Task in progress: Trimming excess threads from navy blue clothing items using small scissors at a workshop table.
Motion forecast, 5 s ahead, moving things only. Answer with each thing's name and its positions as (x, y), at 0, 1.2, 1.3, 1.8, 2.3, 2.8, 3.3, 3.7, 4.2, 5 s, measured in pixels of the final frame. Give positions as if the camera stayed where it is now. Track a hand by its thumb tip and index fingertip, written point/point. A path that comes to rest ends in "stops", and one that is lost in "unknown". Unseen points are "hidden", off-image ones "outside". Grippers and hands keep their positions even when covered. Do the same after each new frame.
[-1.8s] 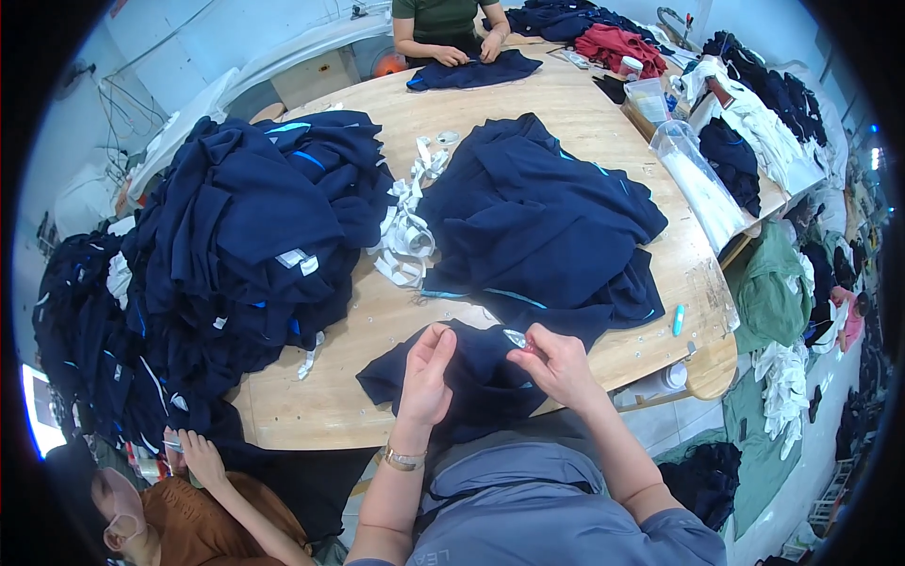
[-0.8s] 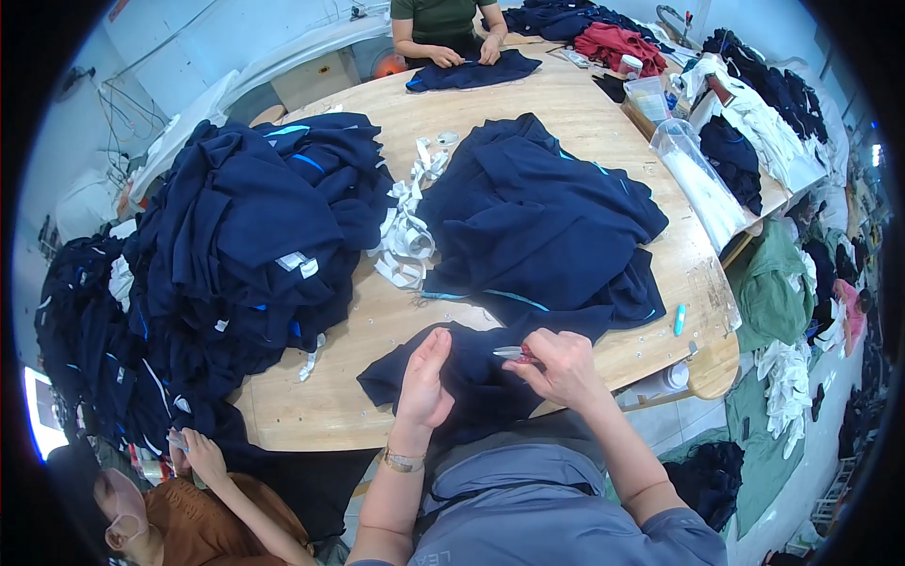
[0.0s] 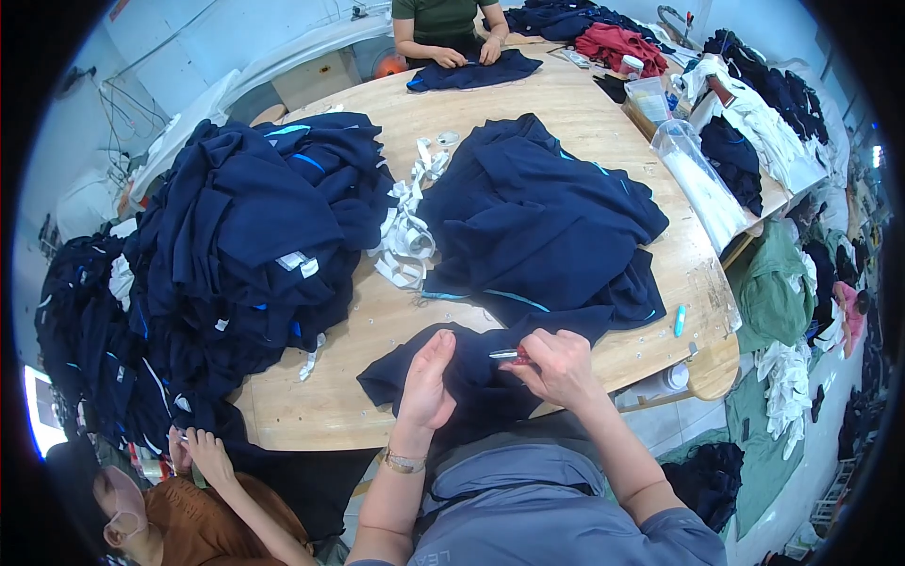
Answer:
left hand: (449, 334)/(462, 338) (450, 337)/(457, 345) (452, 339)/(457, 346) (454, 340)/(463, 345) (453, 339)/(460, 345) (441, 333)/(454, 336) (449, 337)/(462, 347) (455, 339)/(478, 354) (469, 336)/(480, 369) (459, 328)/(481, 351)

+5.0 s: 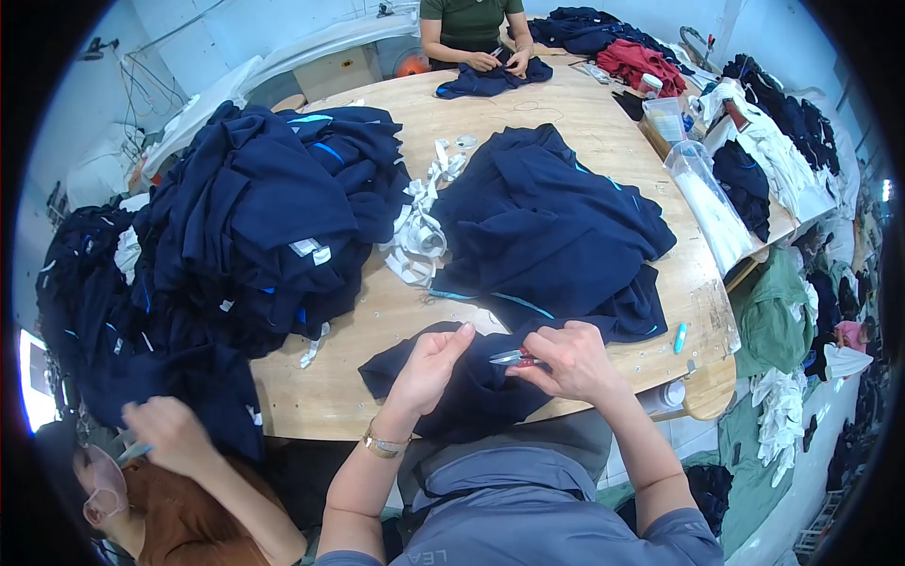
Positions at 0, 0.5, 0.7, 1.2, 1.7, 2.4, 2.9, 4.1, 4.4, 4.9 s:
small red-handled thread snips: (518, 358) (519, 353) (531, 345) (609, 297) (593, 352) (639, 273) (638, 293) (485, 355) (530, 325) (516, 323)
navy garment with light blue stripes: (478, 385) (479, 385) (483, 384) (496, 360) (490, 363) (507, 350) (485, 348) (493, 349) (477, 356) (467, 352)
left hand: (467, 326)/(486, 350) (468, 325)/(480, 357) (466, 326)/(480, 357) (435, 321)/(440, 318) (375, 359)/(365, 361) (351, 334)/(346, 351) (379, 335)/(373, 342) (444, 358)/(446, 349) (374, 348)/(366, 340) (366, 323)/(372, 327)
right hand: (512, 374)/(541, 357) (514, 366)/(543, 354) (522, 358)/(545, 350) (585, 298)/(595, 293) (580, 357)/(581, 369) (623, 267)/(622, 284) (622, 288)/(611, 284) (473, 362)/(489, 359) (507, 336)/(525, 342) (482, 349)/(505, 335)

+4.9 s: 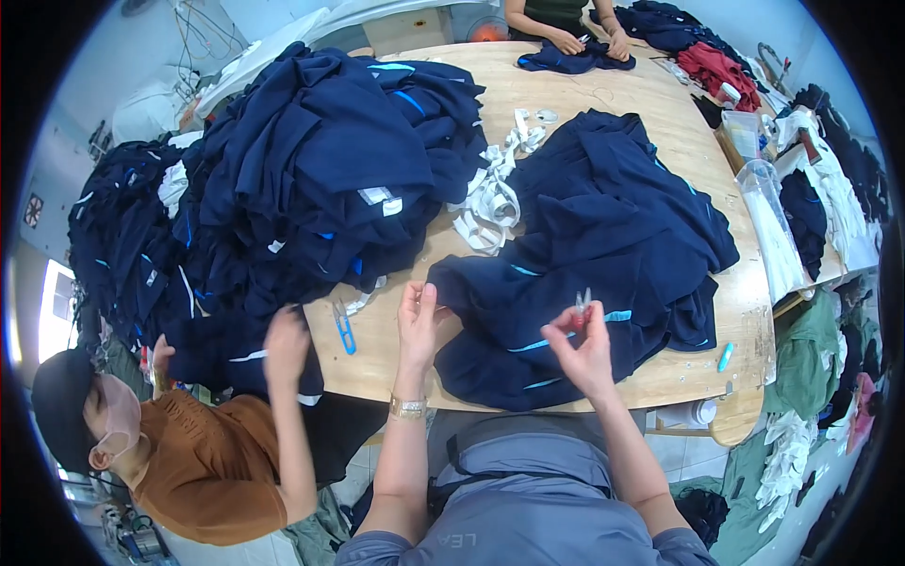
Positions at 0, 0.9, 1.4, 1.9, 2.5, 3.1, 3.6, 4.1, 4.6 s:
small red-handled thread snips: (583, 310) (579, 293) (545, 328) (547, 325) (549, 325) (606, 295) (562, 328) (567, 322) (602, 304)
navy garment with light blue stripes: (526, 331) (537, 329) (527, 342) (530, 340) (540, 354) (551, 342) (543, 348) (544, 348) (557, 350)
left hand: (427, 284)/(432, 289) (461, 277)/(490, 277) (467, 285)/(491, 285) (473, 288)/(486, 305) (515, 308)/(511, 304) (530, 326)/(517, 292) (522, 335)/(512, 299) (526, 337)/(519, 292) (542, 318)/(540, 265)
right hand: (544, 331)/(570, 320) (556, 300)/(580, 299) (530, 338)/(556, 335) (533, 337)/(561, 334) (546, 326)/(547, 308) (582, 312)/(577, 319) (549, 339)/(573, 333) (553, 333)/(578, 332) (571, 311)/(586, 304)

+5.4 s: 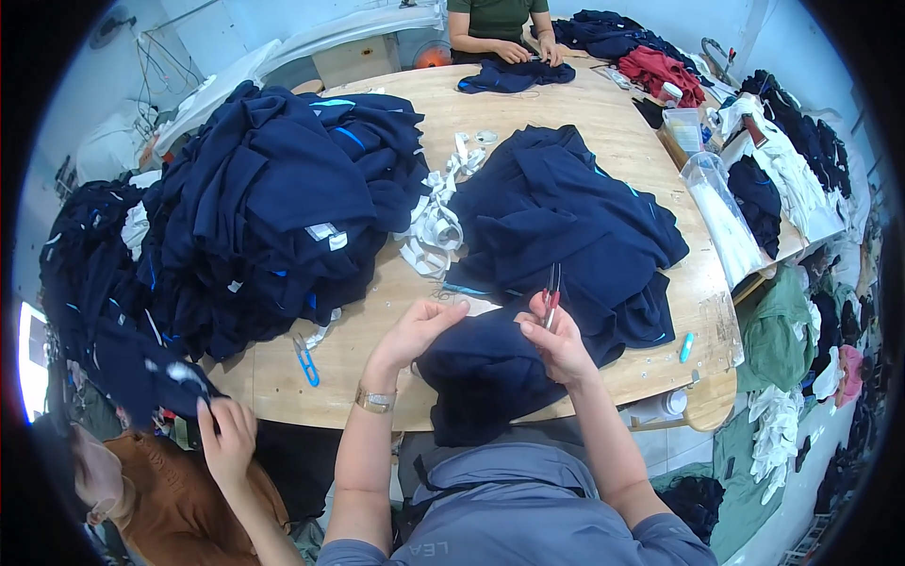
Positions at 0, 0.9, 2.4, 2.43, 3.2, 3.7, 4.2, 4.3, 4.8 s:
small red-handled thread snips: (552, 300) (526, 320) (512, 348) (510, 349) (525, 319) (560, 293) (489, 350) (486, 351) (535, 311)
left hand: (465, 311)/(465, 331) (474, 340)/(472, 337) (464, 345)/(463, 339) (463, 346)/(463, 339) (465, 347)/(462, 340) (462, 346)/(460, 336) (469, 353)/(450, 338) (470, 354)/(448, 337) (461, 344)/(433, 320)
right hand: (519, 327)/(539, 317) (498, 332)/(523, 321) (500, 358)/(522, 358) (498, 359)/(521, 359) (504, 342)/(518, 346) (530, 308)/(526, 310) (489, 354)/(494, 341) (488, 354)/(494, 339) (503, 338)/(508, 323)

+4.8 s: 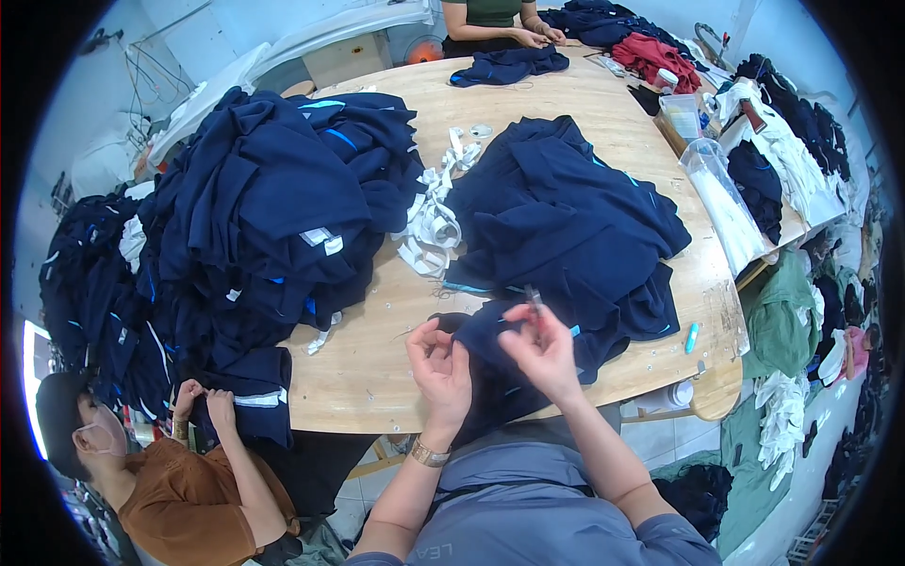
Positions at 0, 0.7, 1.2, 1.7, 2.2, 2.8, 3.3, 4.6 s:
small red-handled thread snips: (537, 308) (604, 287) (500, 349) (514, 341) (548, 322) (518, 328) stops
left hand: (463, 343)/(434, 321) (455, 344)/(453, 322) (462, 344)/(459, 333) (463, 343)/(459, 332) (454, 342)/(456, 327) (478, 351)/(473, 333) (483, 361)/(472, 341) (482, 363)/(481, 330)
right hand: (506, 337)/(510, 321) (578, 279)/(566, 278) (490, 359)/(512, 358) (493, 352)/(504, 344) (518, 332)/(516, 333) (498, 345)/(499, 337) (493, 343)/(491, 329) (493, 333)/(496, 334)

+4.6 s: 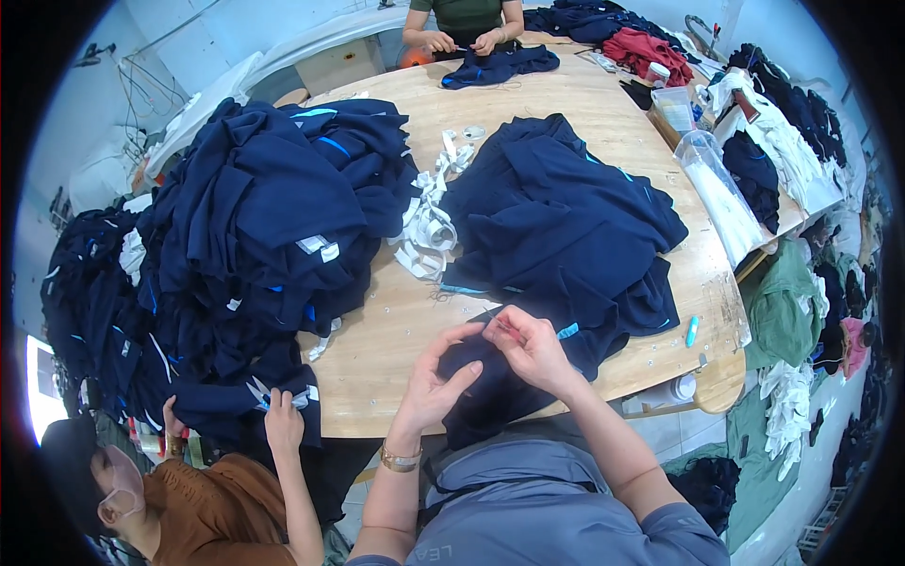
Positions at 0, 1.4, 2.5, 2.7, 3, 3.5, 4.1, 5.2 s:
small red-handled thread snips: (515, 334) (510, 354) (527, 336) (514, 331) (514, 337) (544, 309) (511, 347) (515, 351)
right hand: (489, 335)/(492, 335) (498, 368)/(527, 353) (494, 357)/(502, 331) (491, 337)/(494, 330) (490, 340)/(491, 333) (524, 322)/(518, 333) (503, 360)/(531, 353) (499, 350)/(503, 344)

